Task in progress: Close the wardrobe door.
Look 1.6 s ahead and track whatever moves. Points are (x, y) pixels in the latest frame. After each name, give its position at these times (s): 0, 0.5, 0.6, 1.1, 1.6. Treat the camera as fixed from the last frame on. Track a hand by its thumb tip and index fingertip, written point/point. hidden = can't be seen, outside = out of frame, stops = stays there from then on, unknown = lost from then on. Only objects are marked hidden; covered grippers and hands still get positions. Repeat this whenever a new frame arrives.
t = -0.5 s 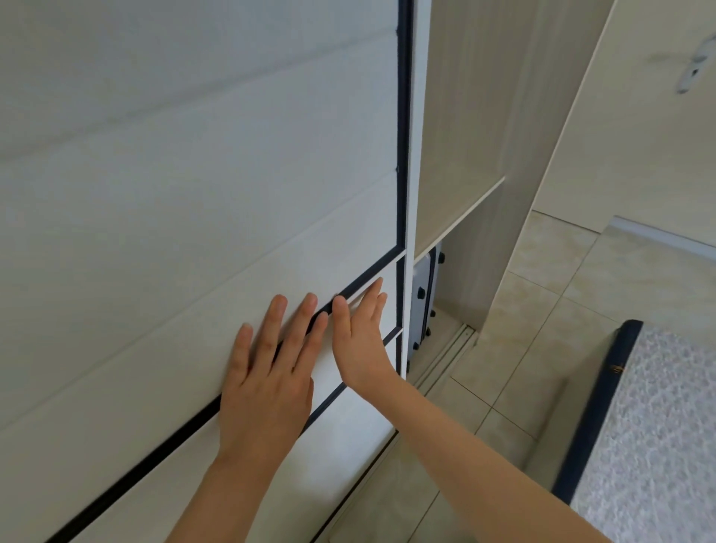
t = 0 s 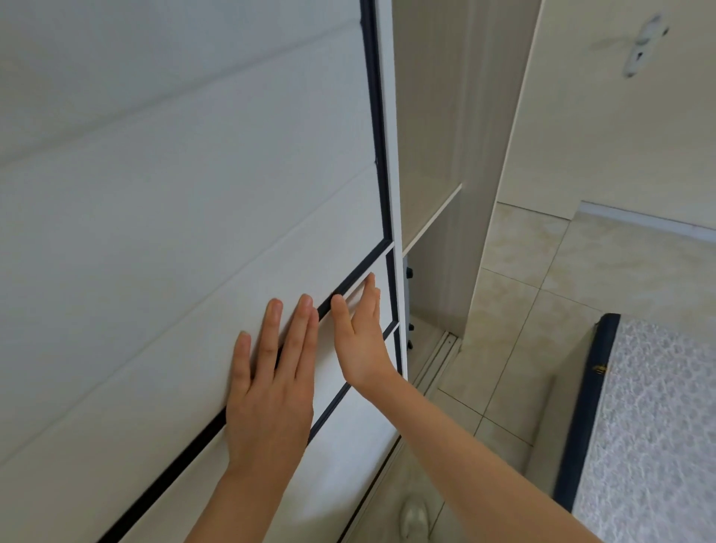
white sliding wardrobe door with black trim: (218, 249) (316, 179) (330, 169) (368, 139) (384, 124)
left hand: (282, 362)/(298, 302) (371, 266)/(374, 230) (385, 252)/(387, 217) (408, 227)/(427, 187) (422, 202)/(440, 149)
right hand: (335, 294)/(369, 272) (415, 209)/(428, 207) (423, 200)/(435, 198) (450, 163)/(462, 165) (460, 151)/(474, 148)

